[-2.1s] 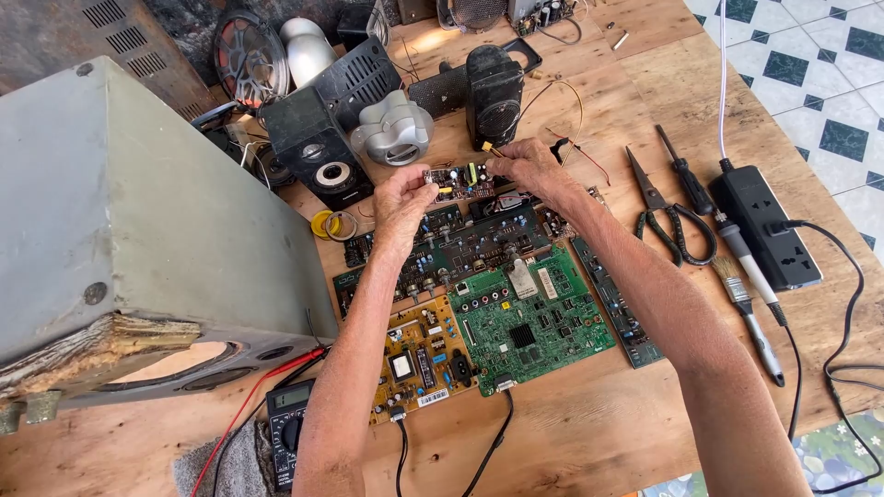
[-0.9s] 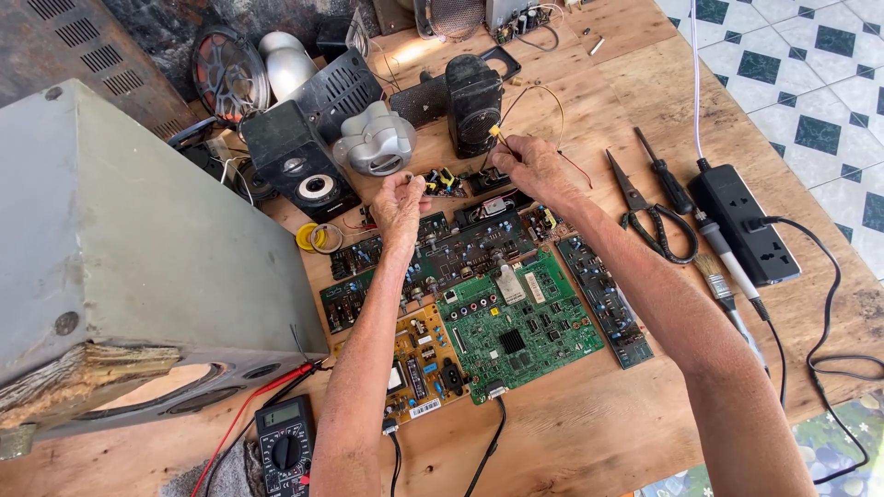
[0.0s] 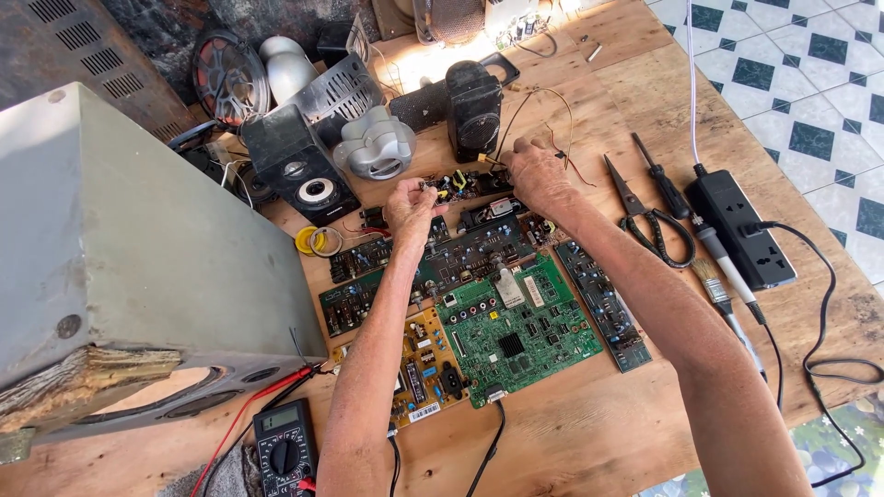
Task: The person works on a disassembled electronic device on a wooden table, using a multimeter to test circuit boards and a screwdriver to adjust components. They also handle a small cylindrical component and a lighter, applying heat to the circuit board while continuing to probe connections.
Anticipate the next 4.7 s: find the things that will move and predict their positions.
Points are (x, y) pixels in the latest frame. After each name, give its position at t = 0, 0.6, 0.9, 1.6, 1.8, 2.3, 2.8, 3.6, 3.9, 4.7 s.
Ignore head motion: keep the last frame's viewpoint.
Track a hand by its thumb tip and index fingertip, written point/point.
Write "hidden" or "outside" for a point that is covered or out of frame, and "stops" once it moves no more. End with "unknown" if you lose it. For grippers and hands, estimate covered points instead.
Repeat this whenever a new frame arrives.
thin wires with yellow connector: (482, 157) (492, 155) (493, 156) (552, 127) (546, 128) (550, 118) (551, 135) (539, 188) (532, 203) (545, 243)
left hand: (432, 190)/(425, 182) (435, 203)/(427, 193) (437, 209)/(427, 199) (476, 194)/(475, 177) (529, 183)/(527, 165) (527, 181)/(521, 175) (501, 218)/(493, 197) (499, 221)/(492, 202) (499, 221)/(491, 198) (466, 331)/(460, 303)
right hand: (515, 181)/(511, 167) (523, 180)/(517, 165) (522, 178)/(517, 167) (524, 140)/(528, 154) (526, 149)/(532, 146) (536, 131)/(535, 138) (541, 146)/(536, 155) (551, 184)/(554, 184) (546, 197)/(548, 197) (557, 233)/(555, 238)

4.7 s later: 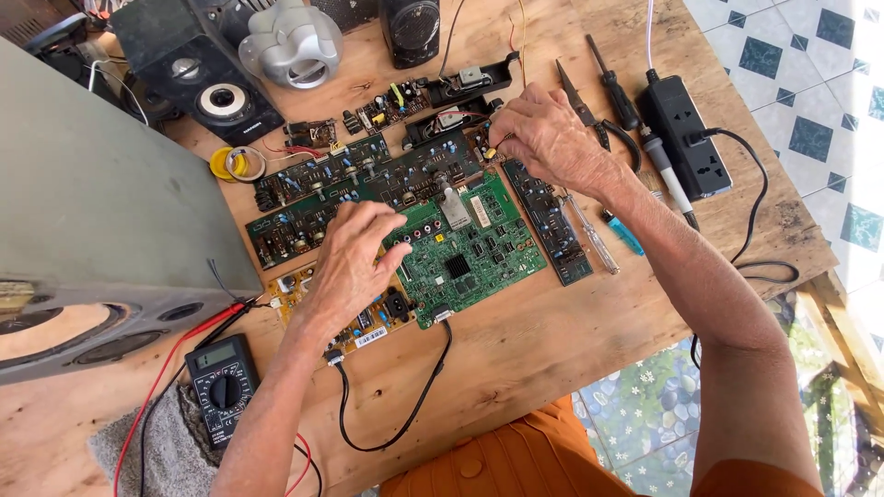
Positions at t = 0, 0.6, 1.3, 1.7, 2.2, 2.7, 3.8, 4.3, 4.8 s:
thin wires with yellow connector: (490, 152) (472, 176) (470, 181) (486, 178) (462, 177) (461, 183) stops
left hand: (408, 250)/(401, 220) (423, 245)/(422, 229) (446, 210)/(434, 200) stops
right hand: (503, 140)/(500, 145) (481, 166)/(481, 165) (471, 166)/(469, 171) (480, 166)/(497, 142) (452, 169)/(455, 146) (456, 171)/(459, 159) (452, 170)/(455, 173) (456, 176)/(459, 179) (470, 196)/(461, 178)

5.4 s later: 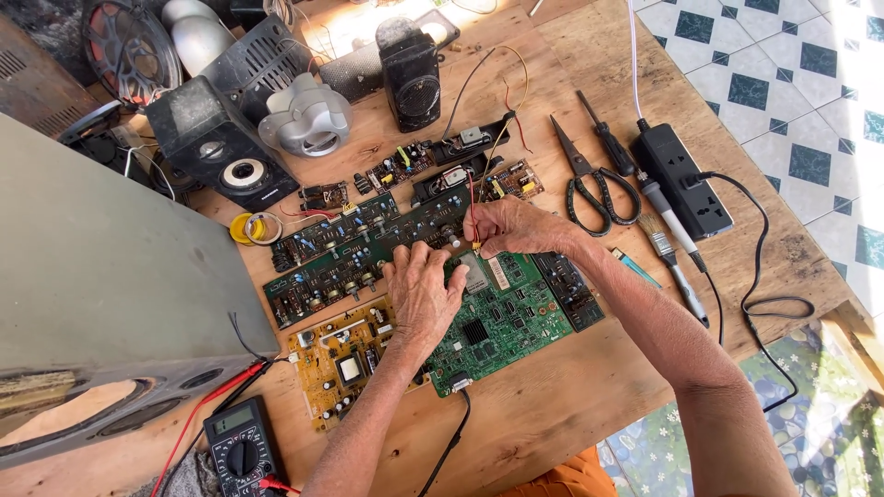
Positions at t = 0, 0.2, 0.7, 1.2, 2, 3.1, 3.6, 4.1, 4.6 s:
thin wires with yellow connector: (477, 246) (477, 245) (476, 243) (474, 243) (477, 244) (503, 93) (503, 93) (506, 91) (535, 133)
right hand: (479, 255)/(472, 240) (479, 255)/(473, 239) (469, 233)/(471, 238) (464, 236)/(466, 240) (473, 235)/(467, 241) (527, 204)/(517, 192) (533, 128)/(539, 96) (530, 99)/(491, 89) (561, 155)/(554, 141)

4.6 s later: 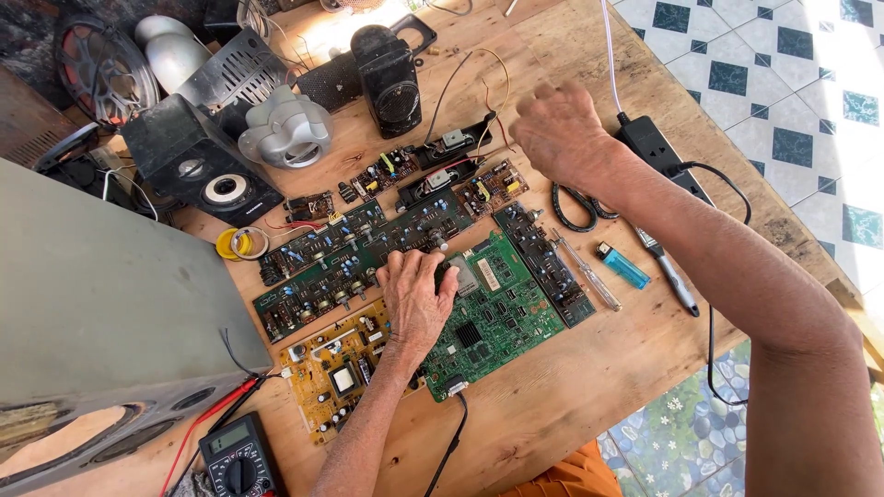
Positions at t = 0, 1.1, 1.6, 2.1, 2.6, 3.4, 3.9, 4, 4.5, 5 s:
thin wires with yellow connector: (514, 133) (465, 241) (466, 249) (466, 249) (466, 250) (465, 249) stops
right hand: (540, 153)/(533, 139) (447, 235)/(459, 232) (453, 242)/(466, 242) (455, 238)/(469, 244) (456, 241)/(471, 246) (458, 242)/(469, 246) (466, 248)/(461, 244) (467, 253)/(460, 242) (464, 255)/(456, 245) (467, 255)/(456, 250)

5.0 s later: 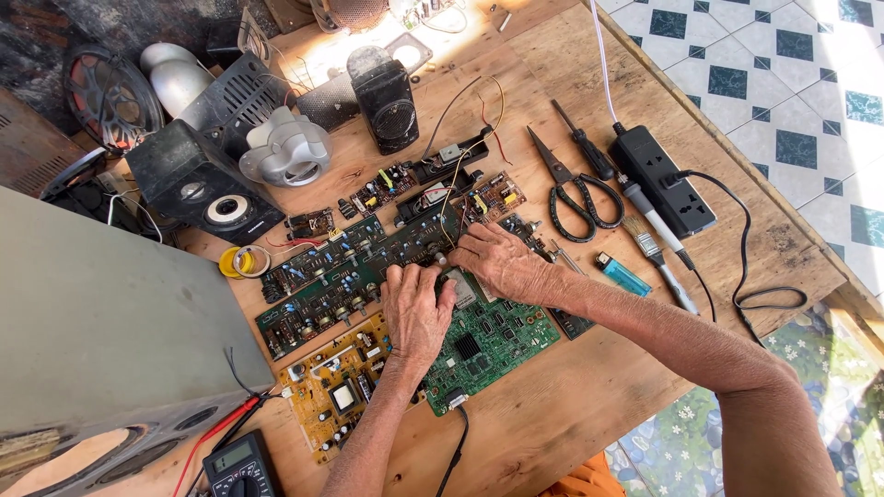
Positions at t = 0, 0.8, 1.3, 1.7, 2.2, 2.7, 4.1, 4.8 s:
clear-handled tester screwdriver: (566, 257) (566, 257) (566, 257) (566, 257) (566, 257) (566, 257) (617, 280) (325, 435)
left hand: (452, 280)/(438, 277) (449, 276)/(438, 270) (449, 275)/(433, 274) (387, 339)/(373, 322) (374, 444)/(346, 404) (364, 426)/(347, 402) (415, 443)/(398, 428) (361, 395)/(355, 371)
right hand: (464, 267)/(453, 263) (454, 261)/(456, 256) (456, 262)/(462, 255) (484, 273)/(482, 268) (429, 401)/(416, 376) (413, 398)/(400, 381) (633, 282)/(646, 270) (324, 447)/(309, 429)

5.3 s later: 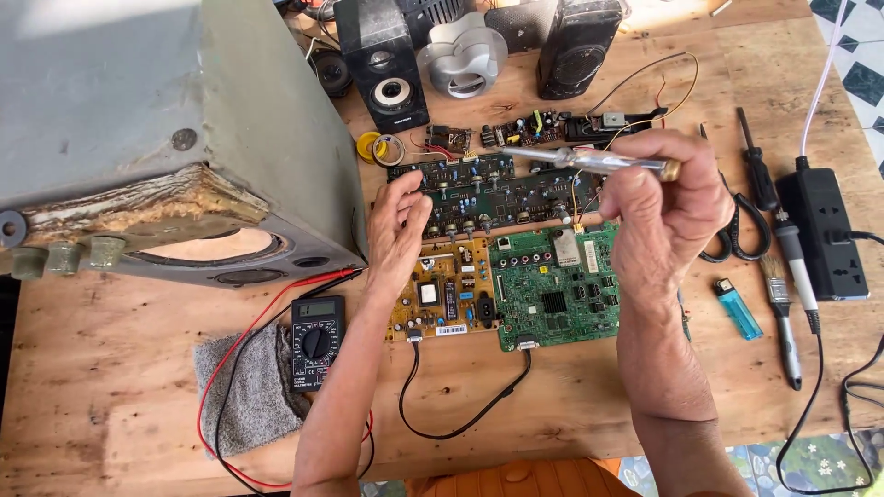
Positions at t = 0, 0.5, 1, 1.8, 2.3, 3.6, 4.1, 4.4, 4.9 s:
clear-handled tester screwdriver: (594, 162) (508, 156) (506, 164) (479, 180) (471, 184) (455, 190) (461, 177) (474, 175) (472, 178)
left hand: (426, 198)/(419, 175) (427, 165)/(438, 157) (441, 188)/(442, 175) (404, 163)/(357, 112) (368, 159)/(381, 139) (374, 168)/(385, 159) (385, 172)/(389, 162) (401, 177)/(401, 162) (405, 184)/(410, 169)
right hand: (623, 159)/(620, 143) (523, 150)/(522, 143) (499, 165)/(500, 153) (477, 187)/(471, 170) (468, 192)/(464, 174) (454, 193)/(448, 178) (475, 183)/(470, 170) (480, 177)/(482, 168) (480, 178)/(478, 171)

